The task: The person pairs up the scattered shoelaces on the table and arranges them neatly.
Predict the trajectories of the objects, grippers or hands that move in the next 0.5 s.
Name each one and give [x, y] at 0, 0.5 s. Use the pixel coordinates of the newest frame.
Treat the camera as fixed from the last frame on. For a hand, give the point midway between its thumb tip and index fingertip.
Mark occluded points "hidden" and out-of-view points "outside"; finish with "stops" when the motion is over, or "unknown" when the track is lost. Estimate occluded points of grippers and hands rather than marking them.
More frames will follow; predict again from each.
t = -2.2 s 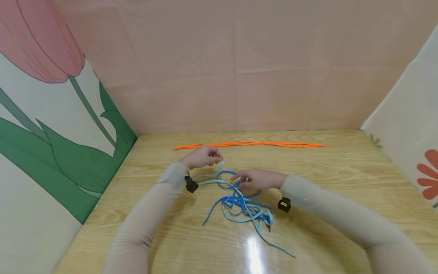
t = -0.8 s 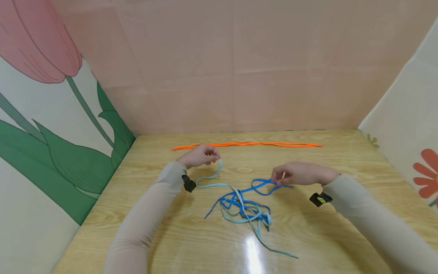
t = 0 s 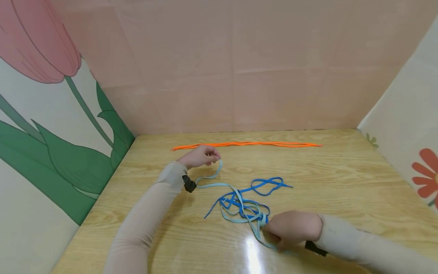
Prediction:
right hand: [289, 245] [294, 231]

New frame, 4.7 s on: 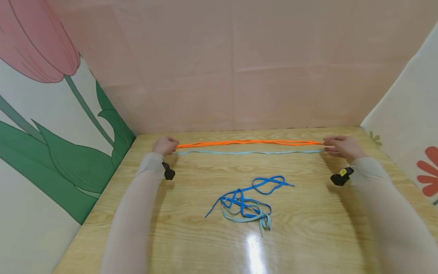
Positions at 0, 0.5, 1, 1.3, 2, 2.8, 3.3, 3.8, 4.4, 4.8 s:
light blue shoelace: [242, 221] [242, 221] [246, 218] [247, 218] [245, 233] [243, 207] [240, 204] [241, 205] [258, 224] [270, 184]
left hand: [187, 142] [230, 178] [235, 198] [239, 197] [238, 193] [242, 155] [240, 157] [239, 158] [233, 149] [219, 137]
right hand: [331, 140] [318, 143] [315, 144] [314, 146] [314, 146] [287, 154] [268, 231] [272, 227] [285, 167] [344, 120]

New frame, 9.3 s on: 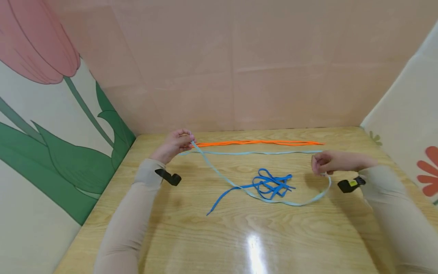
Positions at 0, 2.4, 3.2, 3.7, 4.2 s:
light blue shoelace: [259, 198] [249, 154] stops
left hand: [201, 137] [179, 148] [181, 152] [179, 150] [184, 143]
right hand: [324, 169] [335, 147] [334, 149] unknown

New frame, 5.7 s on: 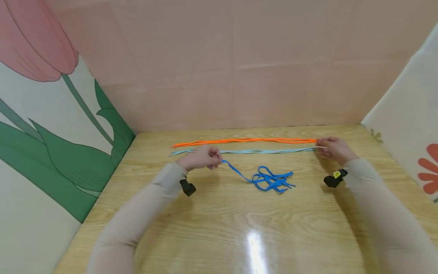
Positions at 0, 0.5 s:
left hand: [229, 164] [227, 151]
right hand: [323, 141] [284, 160]

